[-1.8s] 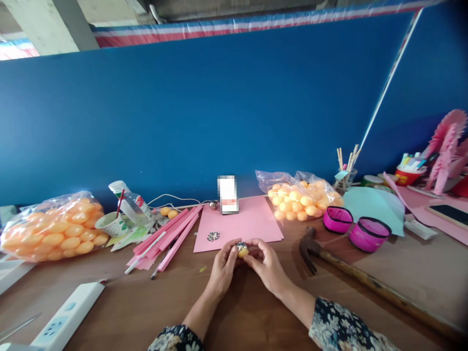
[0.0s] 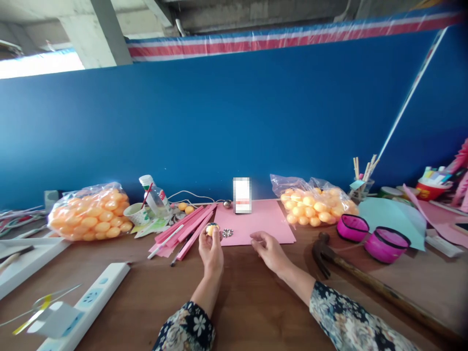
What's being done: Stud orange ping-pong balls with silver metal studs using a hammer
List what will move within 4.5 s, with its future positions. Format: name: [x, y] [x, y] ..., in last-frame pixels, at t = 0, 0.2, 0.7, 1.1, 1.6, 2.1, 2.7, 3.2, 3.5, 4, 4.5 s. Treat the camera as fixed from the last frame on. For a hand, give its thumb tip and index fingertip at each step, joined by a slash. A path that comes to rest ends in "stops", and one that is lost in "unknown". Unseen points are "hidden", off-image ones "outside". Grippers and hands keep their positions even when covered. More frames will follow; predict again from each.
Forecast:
partly studded orange ping-pong ball: [212, 230] [201, 232] [208, 232] [213, 233] [219, 233] stops
left hand: [216, 228]/[214, 227] [208, 229]/[204, 227] unknown
right hand: [252, 240]/[250, 237] [241, 236]/[239, 233] [234, 231]/[231, 227] [235, 231]/[232, 234] [235, 232]/[233, 233] [235, 232]/[232, 234] [233, 233]/[232, 235] [236, 231]/[233, 232] [237, 229]/[235, 228] stops

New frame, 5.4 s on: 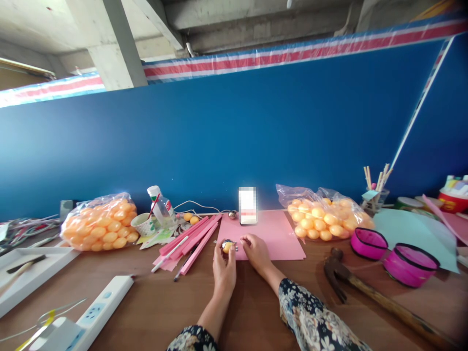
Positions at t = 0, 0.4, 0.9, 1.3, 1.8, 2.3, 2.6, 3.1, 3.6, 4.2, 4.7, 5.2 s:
right hand: [244, 240]/[240, 240] [244, 241]/[240, 242] [244, 241]/[240, 243] [244, 241]/[241, 243] [244, 242]/[240, 243] [244, 241]/[241, 243] [244, 241]/[240, 244] [244, 241]/[241, 244] [244, 241]/[240, 243] [244, 240]/[240, 241] [261, 252]/[258, 255] [278, 266]/[274, 270]

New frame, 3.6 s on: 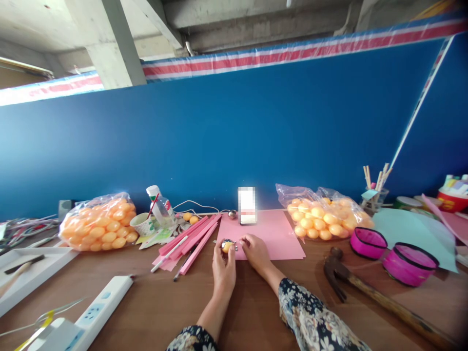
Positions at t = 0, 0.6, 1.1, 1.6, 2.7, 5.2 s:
partly studded orange ping-pong ball: [227, 247] [227, 245] [229, 245] [226, 246] [218, 262] [212, 260]
left hand: [232, 246]/[225, 239] [233, 246]/[226, 238] [236, 247]/[229, 238] [232, 247]/[225, 240] [223, 263]/[218, 254] [217, 257]/[211, 253]
right hand: [243, 241]/[240, 243] [243, 240]/[240, 241] [261, 252]/[257, 254] [277, 266]/[274, 269] [285, 266]/[281, 271] [257, 194]/[254, 200]

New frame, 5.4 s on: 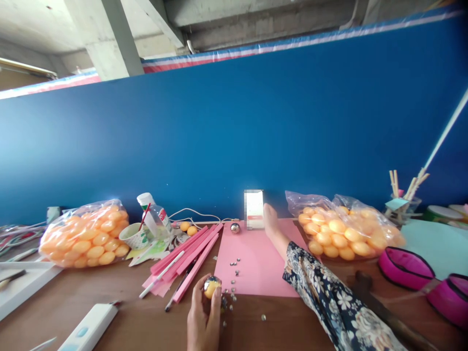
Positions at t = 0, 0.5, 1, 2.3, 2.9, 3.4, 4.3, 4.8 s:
partly studded orange ping-pong ball: [212, 288] [207, 285] [207, 287] [195, 289] [193, 291] [201, 289] stops
pile of silver metal studs: [232, 289] [232, 289] [232, 289] [232, 289] [222, 301] [228, 299] [231, 293] [231, 289]
left hand: [217, 287]/[209, 274] [212, 287]/[207, 276] [214, 288]/[209, 277] [200, 288]/[201, 280] [197, 289]/[198, 282] [203, 286]/[206, 282] [208, 287]/[208, 280] [208, 288]/[208, 281]
right hand: [266, 204]/[262, 211] [266, 216]/[269, 209] [266, 210]/[266, 206] [234, 292]/[233, 260] [221, 293]/[222, 288] [233, 270]/[231, 272] [240, 262]/[238, 267] [236, 314]/[231, 298]

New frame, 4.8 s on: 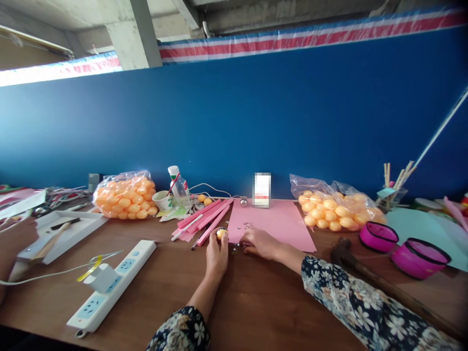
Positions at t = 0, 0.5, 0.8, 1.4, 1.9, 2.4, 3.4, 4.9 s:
pile of silver metal studs: [241, 237] [244, 232] [243, 234] [245, 230] stops
right hand: [244, 254]/[240, 245] [244, 247]/[241, 249] [249, 229]/[246, 232] [248, 248]/[246, 248] [239, 241]/[237, 243] [238, 243]/[236, 246] [250, 243]/[248, 243] [229, 247]/[228, 247]

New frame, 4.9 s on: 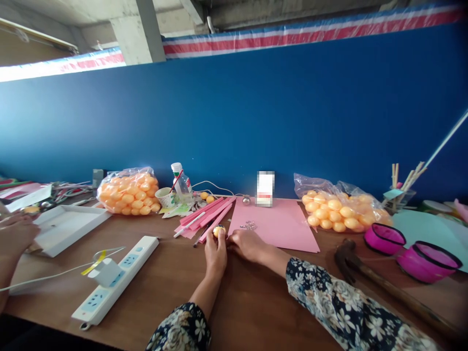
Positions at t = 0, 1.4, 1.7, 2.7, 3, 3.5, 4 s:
right hand: [231, 245]/[230, 245] [257, 219]/[255, 220] [256, 218]/[255, 221] [245, 219]/[244, 223] [242, 225]/[241, 228] [244, 226]/[242, 225] [264, 220]/[261, 221]

